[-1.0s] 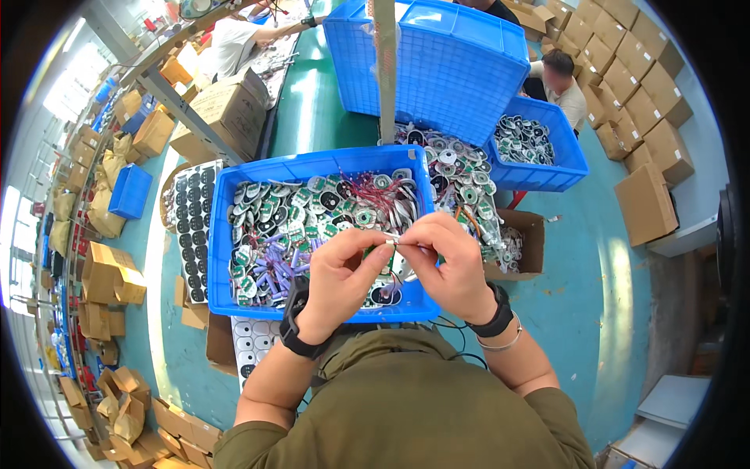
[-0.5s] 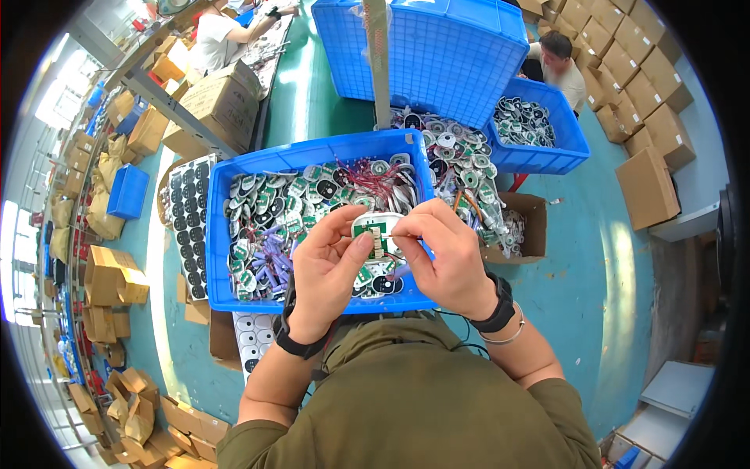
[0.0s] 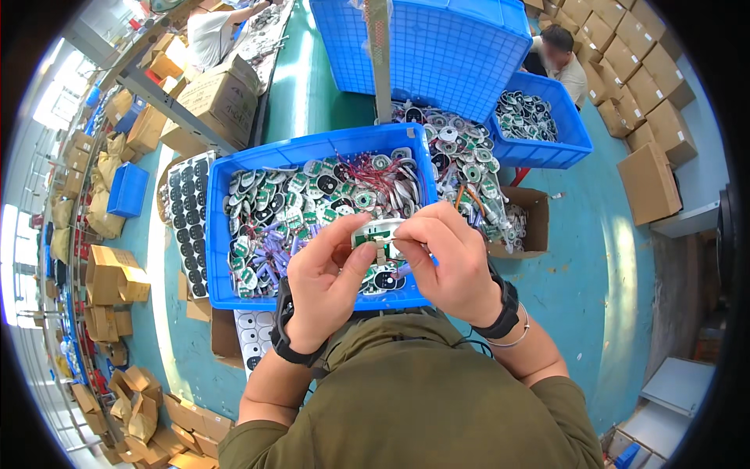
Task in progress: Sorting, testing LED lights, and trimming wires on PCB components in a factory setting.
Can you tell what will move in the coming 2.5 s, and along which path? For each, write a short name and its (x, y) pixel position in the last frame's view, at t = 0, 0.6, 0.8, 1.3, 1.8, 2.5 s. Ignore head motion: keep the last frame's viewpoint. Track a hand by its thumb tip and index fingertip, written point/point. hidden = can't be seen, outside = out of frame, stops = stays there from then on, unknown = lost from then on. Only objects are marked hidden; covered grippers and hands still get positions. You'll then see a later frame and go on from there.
white LED light assembly with green PCB and wires: (380, 237) (395, 238) (392, 242) (393, 241) (392, 229) (247, 207)
left hand: (370, 250)/(363, 214) (382, 259)/(375, 225) (380, 263)/(374, 227) (388, 255)/(383, 224) (374, 238)/(365, 196) (215, 213)/(208, 185)
right hand: (405, 238)/(406, 234) (416, 250)/(412, 237) (414, 254)/(413, 244) (416, 248)/(416, 244) (468, 225)/(475, 202) (424, 253)/(404, 225)

